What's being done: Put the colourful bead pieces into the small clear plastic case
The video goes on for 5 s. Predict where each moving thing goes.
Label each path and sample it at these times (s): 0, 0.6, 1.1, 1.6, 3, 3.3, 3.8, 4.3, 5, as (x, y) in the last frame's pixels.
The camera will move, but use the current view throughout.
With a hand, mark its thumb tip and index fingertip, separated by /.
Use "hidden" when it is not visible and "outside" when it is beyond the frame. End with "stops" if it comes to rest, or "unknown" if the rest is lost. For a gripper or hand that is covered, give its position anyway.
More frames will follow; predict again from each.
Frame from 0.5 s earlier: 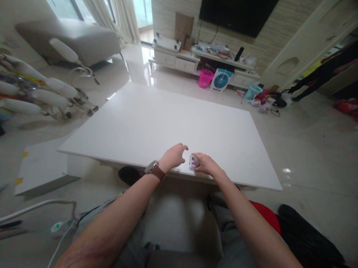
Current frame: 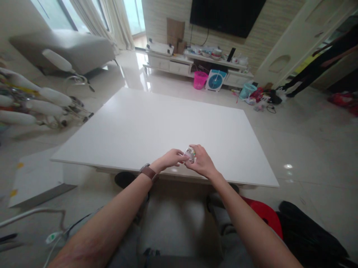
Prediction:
small clear plastic case with colourful beads: (190, 156) (187, 156) (190, 149) (191, 154) (185, 167) stops
left hand: (191, 158)/(188, 159) (192, 147)/(188, 151) (191, 144)/(189, 146) (187, 160)/(190, 147) (181, 170)/(183, 164) stops
right hand: (186, 162)/(188, 147) (190, 150)/(194, 151) (192, 149)/(196, 145) (188, 165)/(190, 147) (191, 171)/(188, 164) (191, 170)/(187, 163) stops

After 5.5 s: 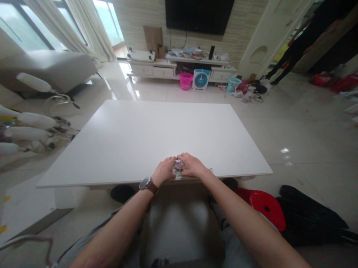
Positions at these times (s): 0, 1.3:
clear plastic case lid: (179, 165) (201, 159)
left hand: (175, 174)/(177, 163) (182, 161)/(178, 159)
right hand: (182, 172)/(178, 162) (203, 163)/(202, 151)

